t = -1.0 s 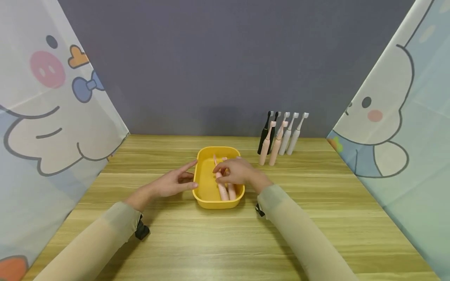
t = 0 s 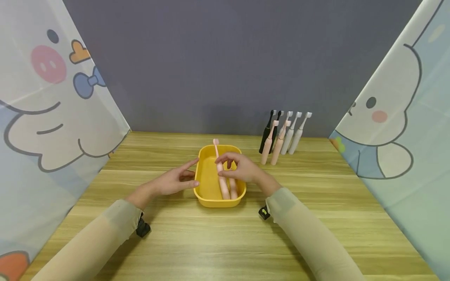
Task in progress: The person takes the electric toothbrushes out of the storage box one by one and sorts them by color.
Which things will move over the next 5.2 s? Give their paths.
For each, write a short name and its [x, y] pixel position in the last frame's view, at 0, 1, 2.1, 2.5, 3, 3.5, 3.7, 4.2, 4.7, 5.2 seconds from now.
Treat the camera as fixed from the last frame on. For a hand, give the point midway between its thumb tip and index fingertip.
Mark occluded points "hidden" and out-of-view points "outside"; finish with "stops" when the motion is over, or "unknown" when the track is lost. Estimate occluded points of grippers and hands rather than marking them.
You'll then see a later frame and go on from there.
pink electric toothbrush: [221, 173] [225, 173] [231, 169] [246, 154] [274, 159] [295, 155] [296, 151] [292, 146] [289, 146] [289, 146]
right hand: [216, 170] [222, 173] [229, 168] [247, 154] [276, 158] [299, 153] [299, 148] [295, 143] [291, 143] [291, 144]

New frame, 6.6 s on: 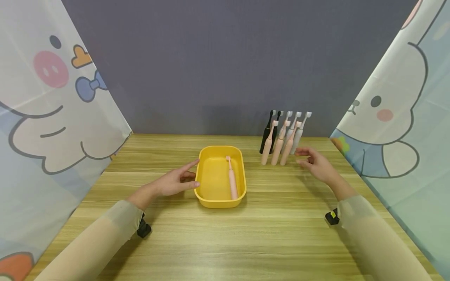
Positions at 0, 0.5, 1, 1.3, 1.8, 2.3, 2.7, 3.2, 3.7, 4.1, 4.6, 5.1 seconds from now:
right hand: [300, 156] [287, 163] [266, 170] [252, 170] [230, 167] [226, 172] [225, 178] [224, 178] [225, 173] [226, 171] stops

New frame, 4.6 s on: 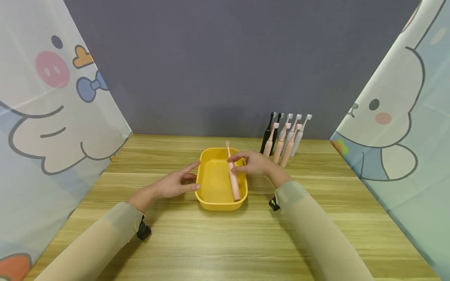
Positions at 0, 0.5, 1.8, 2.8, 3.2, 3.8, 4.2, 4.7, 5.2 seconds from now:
pink electric toothbrush: [233, 173] [232, 173] [235, 177] [266, 155] [292, 157] [306, 151] [303, 149] stops
right hand: [229, 168] [228, 169] [233, 176] [269, 154] [294, 155] [312, 148] [308, 147] stops

